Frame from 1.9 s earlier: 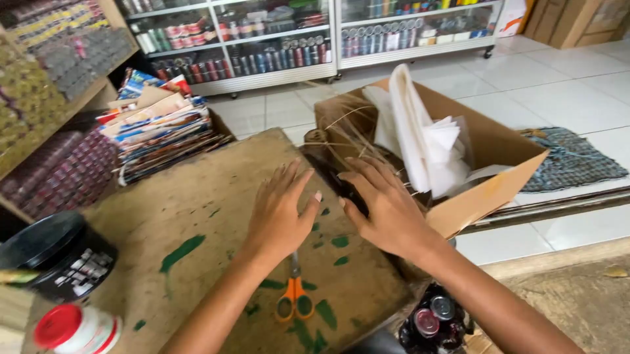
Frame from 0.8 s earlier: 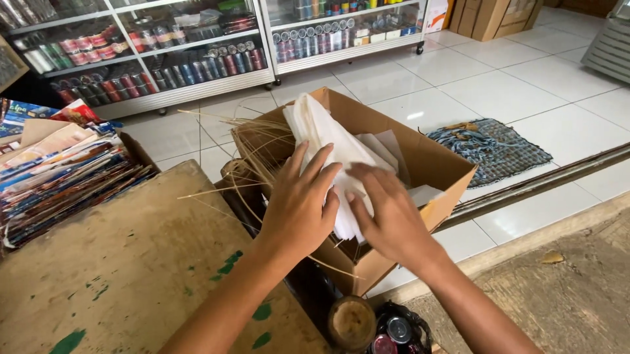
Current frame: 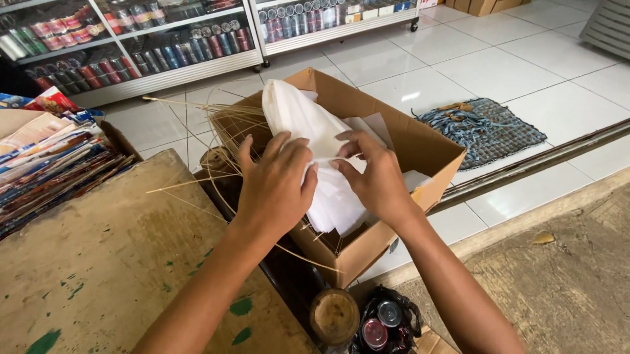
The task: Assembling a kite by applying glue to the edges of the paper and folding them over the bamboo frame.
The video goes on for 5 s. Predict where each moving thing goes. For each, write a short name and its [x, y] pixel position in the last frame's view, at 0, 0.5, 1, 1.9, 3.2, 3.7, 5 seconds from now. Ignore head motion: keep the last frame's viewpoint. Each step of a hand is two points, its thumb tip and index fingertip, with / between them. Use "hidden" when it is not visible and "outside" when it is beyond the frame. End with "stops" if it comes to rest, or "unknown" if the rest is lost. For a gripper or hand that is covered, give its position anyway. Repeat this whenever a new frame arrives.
large white paper sheet: [317, 148] [320, 161] [309, 147] [218, 131] [110, 281] [129, 287] [89, 286]
folded white paper sheet: hidden hidden hidden [294, 141] outside outside [54, 344]
left hand: [313, 168]/[310, 161] [312, 139]/[314, 137] [271, 104]/[269, 107] [35, 101]/[36, 106] outside outside outside
right hand: [335, 163]/[339, 143] [342, 142]/[340, 139] [290, 223]/[290, 179] [376, 153]/[385, 147] [3, 193]/[2, 171] [55, 192]/[63, 173] [105, 207]/[98, 211]

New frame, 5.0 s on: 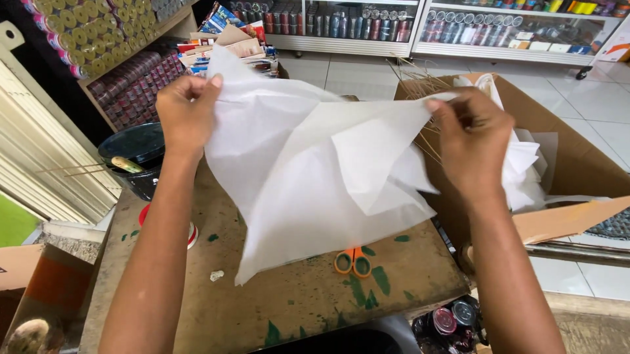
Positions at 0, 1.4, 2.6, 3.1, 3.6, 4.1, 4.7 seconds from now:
large white paper sheet: [271, 167] [287, 167] [287, 167] [287, 167] [287, 167] [287, 167] [308, 176]
folded white paper sheet: [359, 167] [480, 127] [504, 127] [518, 147] [526, 159] stops
left hand: [217, 79]/[216, 85] [398, 121]/[393, 124] [562, 140]/[554, 120] [543, 148]/[556, 136] [443, 123]/[451, 107] [304, 192]/[290, 165] [294, 225]/[286, 187]
right hand: [433, 101]/[435, 101] [573, 121]/outside [550, 153]/[580, 137] [562, 175]/[564, 143] [563, 157]/[564, 129] [355, 217]/[343, 188] [339, 244]/[333, 209]

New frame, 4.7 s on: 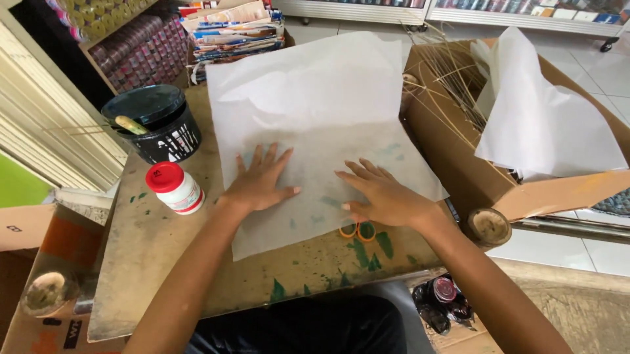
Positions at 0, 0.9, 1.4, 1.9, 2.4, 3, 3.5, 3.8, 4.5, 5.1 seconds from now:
large white paper sheet: [313, 143] [315, 148] [315, 143] [314, 147] [319, 139] [309, 155] [307, 180] [307, 180] [304, 186] [300, 190]
orange-handled scissors: [356, 224] [354, 218] [366, 235] [390, 248] [421, 188] [410, 185] [415, 184] [417, 188] stops
left hand: [299, 188]/[290, 151] [337, 256]/[340, 221] [334, 255]/[339, 225] [343, 252]/[350, 219] [349, 234]/[349, 202] [334, 229]/[333, 215] [344, 256]/[337, 214] [296, 201]/[280, 171] [239, 198]/[225, 172] [278, 224]/[264, 188]
right hand: [343, 206]/[338, 173] [361, 246]/[353, 234] [366, 264]/[362, 246] [398, 279]/[385, 264] [424, 214]/[421, 207] [418, 202]/[413, 203] [412, 209]/[413, 197] [337, 222]/[334, 188] [325, 221]/[329, 190] [327, 211]/[335, 183]

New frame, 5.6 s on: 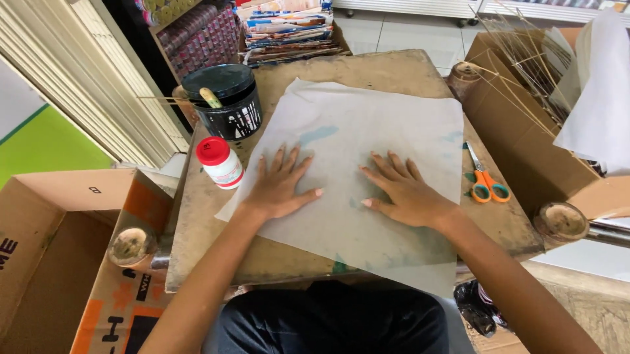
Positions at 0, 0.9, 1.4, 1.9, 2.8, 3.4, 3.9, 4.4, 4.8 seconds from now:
bamboo kite frame: hidden hidden hidden [527, 89] [566, 63] [400, 140] [324, 143] [318, 141] [312, 135]
left hand: [323, 191]/[311, 159] [422, 155]/[415, 127] [483, 131]/[491, 102] [499, 103]/[495, 102] [514, 87]/[523, 12] [348, 97]/[365, 89] [309, 154]/[311, 141] [304, 143]/[307, 130] [293, 107]/[285, 101]
right hand: [362, 200]/[360, 169] [500, 150]/[507, 113] [544, 133]/[532, 122] [556, 137]/[546, 117] outside [434, 176]/[419, 156] [336, 198]/[339, 170] [431, 125]/[423, 113] [448, 99]/[437, 93]

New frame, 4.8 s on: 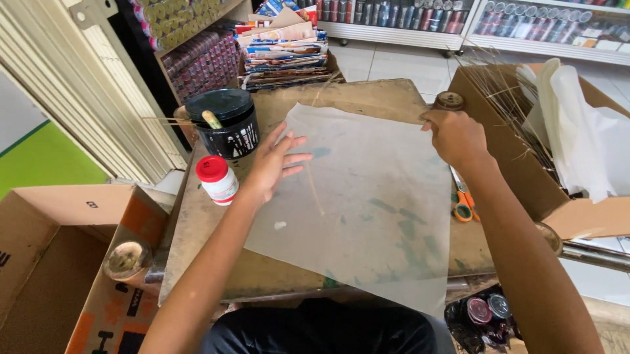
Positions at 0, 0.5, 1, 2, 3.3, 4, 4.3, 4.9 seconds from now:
large white paper sheet: [359, 202] [359, 202] [359, 202] [341, 206] [343, 202] [347, 191] stops
bamboo kite frame: [307, 157] [372, 154] [378, 167] [374, 193] [374, 180] [366, 187] stops
left hand: [290, 132]/[282, 126] [278, 163]/[272, 135] [293, 178]/[282, 149] [328, 198]/[316, 175] [310, 187]/[302, 164] [313, 196]/[304, 173] [315, 194]/[306, 173] [317, 193]/[310, 173]
right hand: [433, 126]/[423, 121] [392, 174]/[386, 174] [392, 185]/[386, 180] [386, 184]/[382, 176] [374, 190]/[368, 167] [371, 201]/[362, 188] [374, 203]/[366, 194] [367, 200]/[364, 191]

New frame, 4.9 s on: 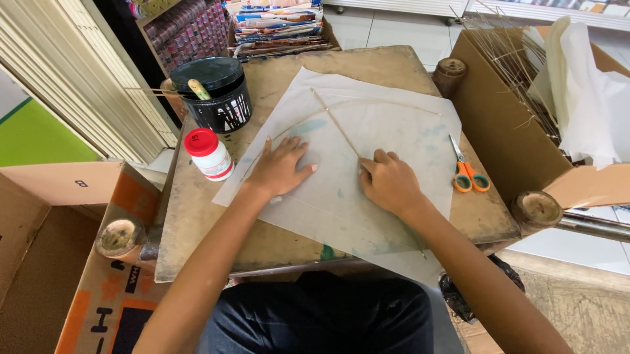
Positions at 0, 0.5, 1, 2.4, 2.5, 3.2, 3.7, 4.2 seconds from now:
bamboo kite frame: [360, 159] [365, 144] stops
white glue jar: [214, 161] [214, 161] [214, 161] [227, 158] [224, 157] [235, 170] [232, 172] [231, 164]
red jar lid: [201, 142] [201, 142] [201, 142] [257, 127] [265, 132] [257, 132] stops
left hand: [314, 165]/[307, 145] [277, 142]/[276, 126] [191, 164]/[185, 137] [226, 170]/[218, 139] [225, 171]/[216, 139] [229, 182]/[232, 153] [227, 184]/[231, 155] [225, 178]/[225, 150]
right hand: [365, 172]/[362, 163] [345, 149]/[348, 132] [234, 154]/[231, 134] [263, 145]/[244, 113] [268, 147]/[250, 116] [284, 178]/[249, 163] [275, 185]/[255, 179] [261, 175]/[243, 154]

